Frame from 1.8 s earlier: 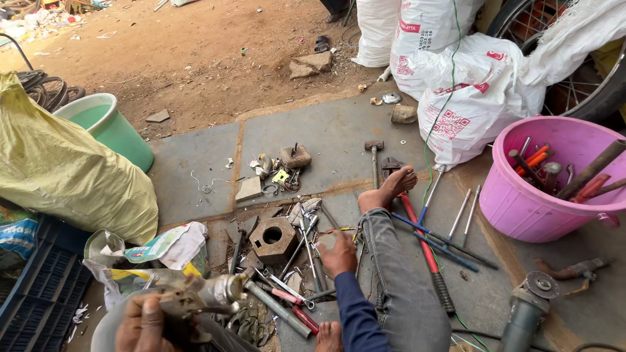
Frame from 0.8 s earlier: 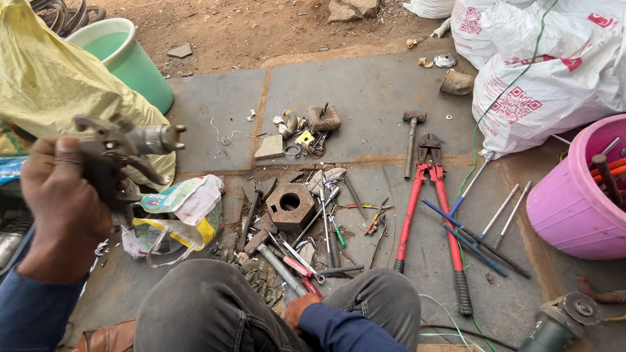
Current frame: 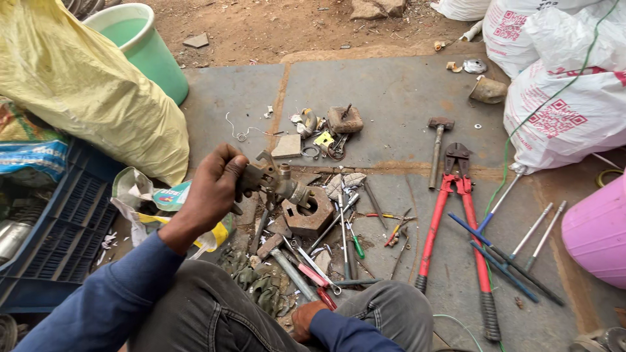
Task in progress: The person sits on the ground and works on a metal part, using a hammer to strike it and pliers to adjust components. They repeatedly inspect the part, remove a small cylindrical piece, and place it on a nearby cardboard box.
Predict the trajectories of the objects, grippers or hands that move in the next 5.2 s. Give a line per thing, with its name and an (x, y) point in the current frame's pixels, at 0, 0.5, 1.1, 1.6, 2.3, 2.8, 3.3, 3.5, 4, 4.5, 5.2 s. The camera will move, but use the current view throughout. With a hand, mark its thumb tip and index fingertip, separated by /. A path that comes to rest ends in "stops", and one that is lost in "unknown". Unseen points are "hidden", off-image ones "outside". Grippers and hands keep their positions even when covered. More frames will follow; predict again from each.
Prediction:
metal spray gun body: (262, 182) (257, 216) (196, 219) (116, 190) (120, 185) (154, 196) (175, 199) (186, 207) (193, 217) (187, 231) (174, 252)
left hand: (244, 158)/(245, 167) (238, 198)/(241, 205) (173, 200)/(174, 206) (97, 167)/(102, 177) (105, 162)/(116, 178) (114, 171)/(165, 187) (156, 186)/(189, 202) (166, 192)/(195, 211) (179, 214)/(207, 219) (184, 228)/(203, 241) (159, 252)/(177, 267)
right hand: (293, 336)/(301, 324) (269, 278)/(280, 252) (220, 239)/(236, 214) (143, 199)/(164, 191) (171, 172)/(179, 172) (215, 182)/(211, 185) (213, 193)/(225, 192) (223, 200)/(234, 199) (240, 203)/(235, 211) (225, 218)/(225, 224) (164, 286)/(194, 282)

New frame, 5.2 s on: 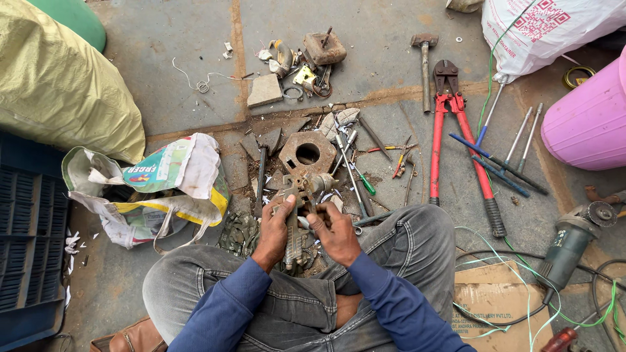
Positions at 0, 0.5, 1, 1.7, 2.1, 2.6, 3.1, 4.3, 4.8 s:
metal spray gun body: (298, 196) (305, 204) (325, 206) (314, 194) (321, 196) (288, 182) (301, 142) (320, 155) (329, 171)
pliers with pink and red handles: (327, 221) (327, 221) (327, 221) (327, 221) (327, 221) (327, 221) (327, 221) (327, 221) (336, 235)
red-handled screwdriver: (348, 240) (348, 240) (348, 240) (348, 240) (348, 240) (348, 240) (348, 240) (348, 240) (376, 231)
left hand: (290, 198)/(299, 207) (301, 202)/(306, 209) (283, 200)/(295, 180) (274, 194)/(298, 194) (297, 208)/(308, 202) (293, 199)/(292, 184) (316, 152)/(310, 142) (333, 144)/(327, 130) (278, 207)/(278, 203)
right hand: (312, 215)/(316, 213) (318, 213)/(323, 214) (321, 212)/(312, 225) (331, 198)/(317, 206) (334, 189)/(325, 199) (336, 187)/(334, 187) (355, 187)/(352, 187) (356, 197)/(358, 193) (337, 248)/(346, 239)

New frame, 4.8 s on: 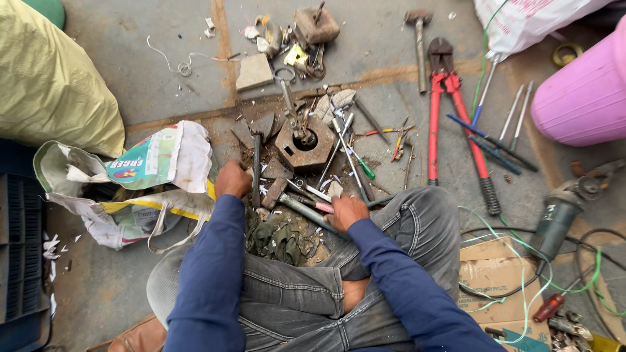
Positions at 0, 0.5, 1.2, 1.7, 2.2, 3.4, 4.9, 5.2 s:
hammer with thick grey metal handle: (302, 209) (302, 209) (310, 220) (345, 174) (429, 172) (433, 188) (404, 191) (531, 165)
long dark steel punch: (256, 170) (263, 175) (267, 174) (286, 179) (304, 158) (367, 167) (380, 199) (382, 204)
pliers with pink and red handles: (321, 205) (365, 194) (383, 193) stops
red-handled screwdriver: (366, 207) (398, 192) (464, 284) stops
left hand: (247, 171)/(246, 165) (273, 194)/(270, 182) (271, 188)/(262, 179) (297, 192)/(281, 189) (315, 162)/(309, 154) (379, 168)/(379, 163) (390, 200)/(390, 195) (390, 209)/(388, 199)
right hand: (324, 218)/(334, 207) (376, 200)/(384, 189) (331, 244)/(335, 228) (365, 215)/(369, 212) (432, 184)/(429, 195) (440, 192)/(437, 200) (432, 222)/(437, 222) (538, 231)/(510, 226)

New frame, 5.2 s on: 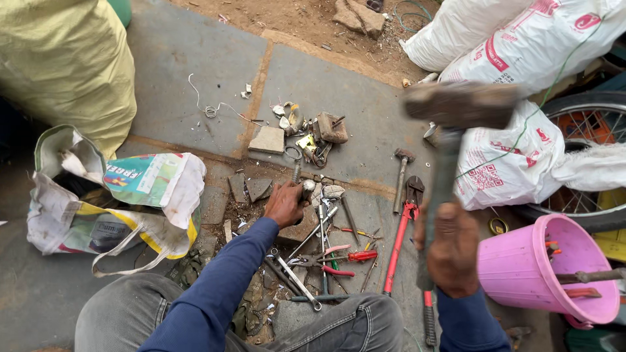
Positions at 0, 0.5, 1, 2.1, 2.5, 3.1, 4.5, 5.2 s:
hammer with thick grey metal handle: (445, 166) (361, 224) (348, 236) (430, 225) (573, 283) (428, 282) (382, 343) outside
long dark steel punch: (304, 191) (303, 206) (307, 216) (324, 226) (324, 228) (327, 233) (321, 235) (315, 279)
left hand: (311, 198)/(312, 187) (320, 217)/(318, 206) (316, 225)/(315, 199) (325, 237)/(323, 218) (330, 242)/(328, 216) (334, 251)/(330, 230) (332, 250)/(327, 237) (375, 302)/(374, 296)
right hand: (437, 210)/(414, 214) (379, 253)/(380, 265) (363, 263)/(371, 272) (409, 269)/(406, 268) (535, 328)/(503, 320) (444, 323)/(426, 323) outside outside

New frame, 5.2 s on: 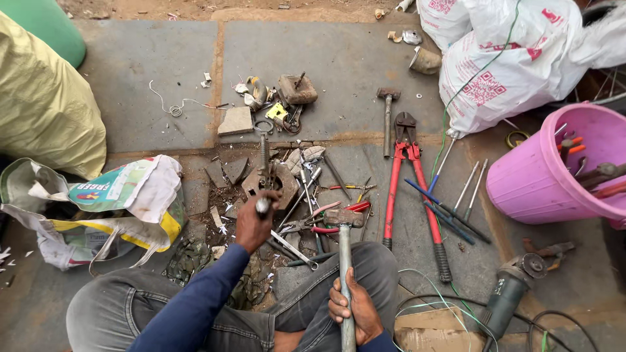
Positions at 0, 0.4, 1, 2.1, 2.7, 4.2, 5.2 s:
metal spray gun body: (265, 164) (265, 164) (265, 164) (265, 164) (265, 164) (265, 164) (263, 203)
hammer with thick grey metal handle: (345, 259) (412, 284) (399, 261) (397, 208) (309, 215) (297, 214) (329, 228)
long dark steel punch: (263, 206) (323, 246) (331, 216) stops
left hand: (281, 201)/(280, 196) (351, 256)/(362, 247) (308, 189)/(302, 175) (290, 162)/(285, 157) (204, 186)/(203, 182) (244, 193)/(237, 179) (261, 214)/(264, 207)
right hand: (355, 272)/(339, 287) (375, 293)/(368, 304) (366, 287)/(364, 297) (358, 212)/(358, 218) (297, 215)/(301, 218) (302, 240)/(307, 242) (316, 232)/(316, 234)

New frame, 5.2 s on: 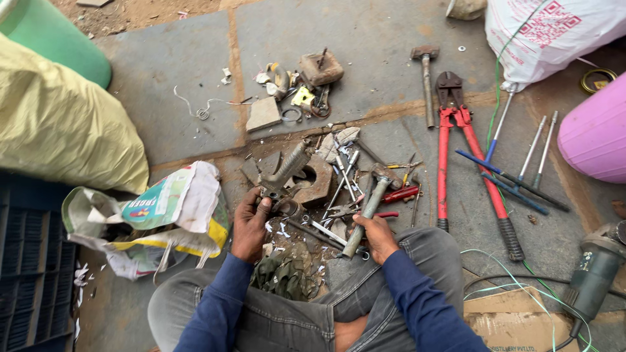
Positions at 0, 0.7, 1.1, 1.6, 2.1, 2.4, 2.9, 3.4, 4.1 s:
metal spray gun body: (279, 181) (294, 198) (296, 206) (300, 211) (301, 210) (308, 209) (311, 216) (313, 220) (308, 221)
hammer with thick grey metal handle: (371, 205) (284, 205) stops
left hand: (269, 197)/(272, 186) (262, 216)/(270, 207) (263, 221)/(272, 218) (270, 214)/(279, 208) (271, 215)/(280, 215) (268, 229)/(289, 210) (276, 249)/(290, 214) (281, 255)/(285, 224) (282, 250)/(283, 224)
right hand: (352, 211)/(352, 214) (294, 239)/(306, 210) (284, 231)/(293, 220) (288, 225)/(295, 219) (292, 239)/(301, 233) (295, 241)/(305, 238) (292, 253)/(299, 247) (296, 254)/(299, 245) (296, 247)/(301, 236)

